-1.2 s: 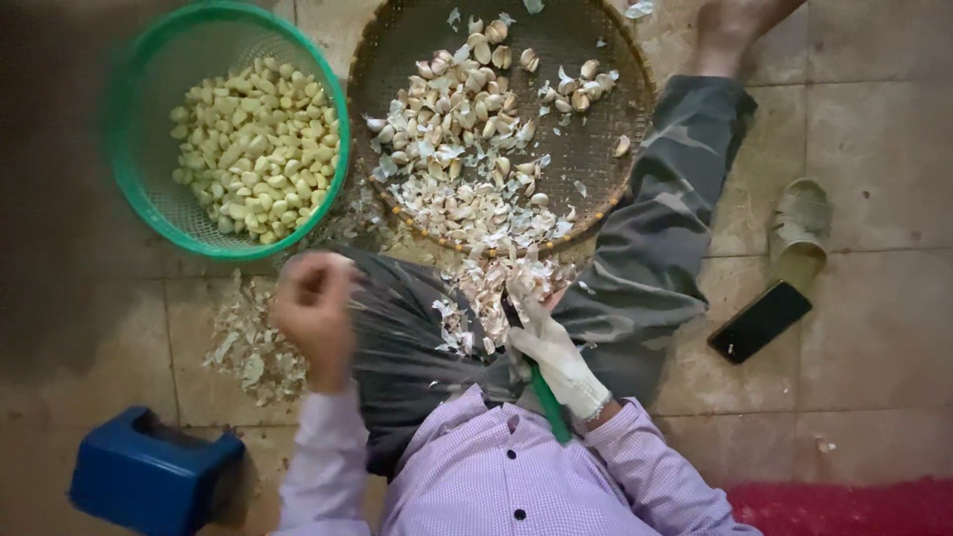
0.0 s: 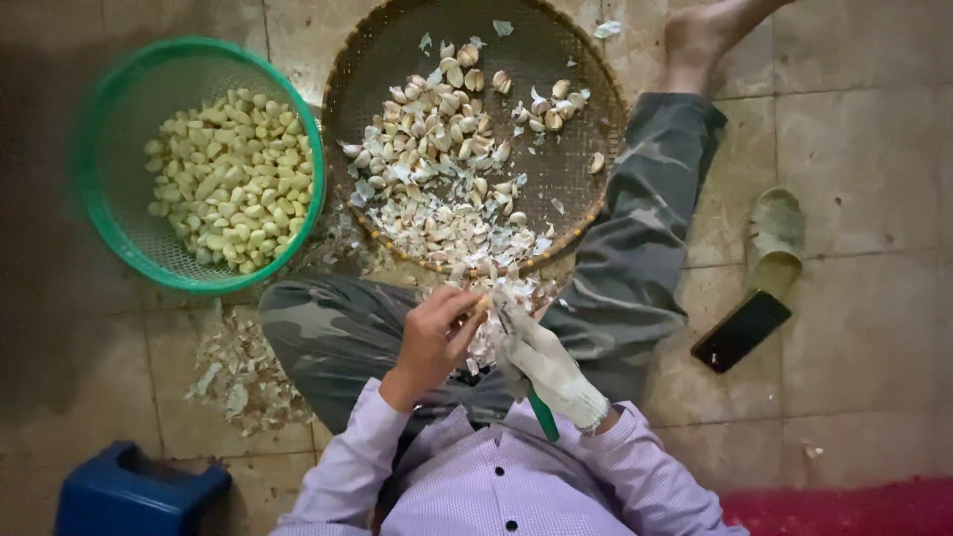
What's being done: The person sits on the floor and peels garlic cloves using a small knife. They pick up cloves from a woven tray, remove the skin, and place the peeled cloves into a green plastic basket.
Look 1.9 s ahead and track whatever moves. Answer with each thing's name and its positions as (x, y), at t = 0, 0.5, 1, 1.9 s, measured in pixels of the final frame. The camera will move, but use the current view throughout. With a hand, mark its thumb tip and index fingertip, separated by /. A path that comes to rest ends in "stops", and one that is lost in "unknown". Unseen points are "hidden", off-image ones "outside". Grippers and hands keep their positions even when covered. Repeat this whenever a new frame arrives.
small green-handled knife: (529, 387) (520, 425) (518, 428) (517, 435)
garlic clove: (482, 302) (474, 351) (465, 353) (453, 349)
left hand: (486, 309)/(486, 294) (474, 362)/(473, 350) (480, 372)/(464, 338) (463, 365)/(456, 336)
right hand: (507, 339)/(490, 302) (490, 367)/(470, 370) (498, 358)/(497, 386) (482, 394)/(468, 351)

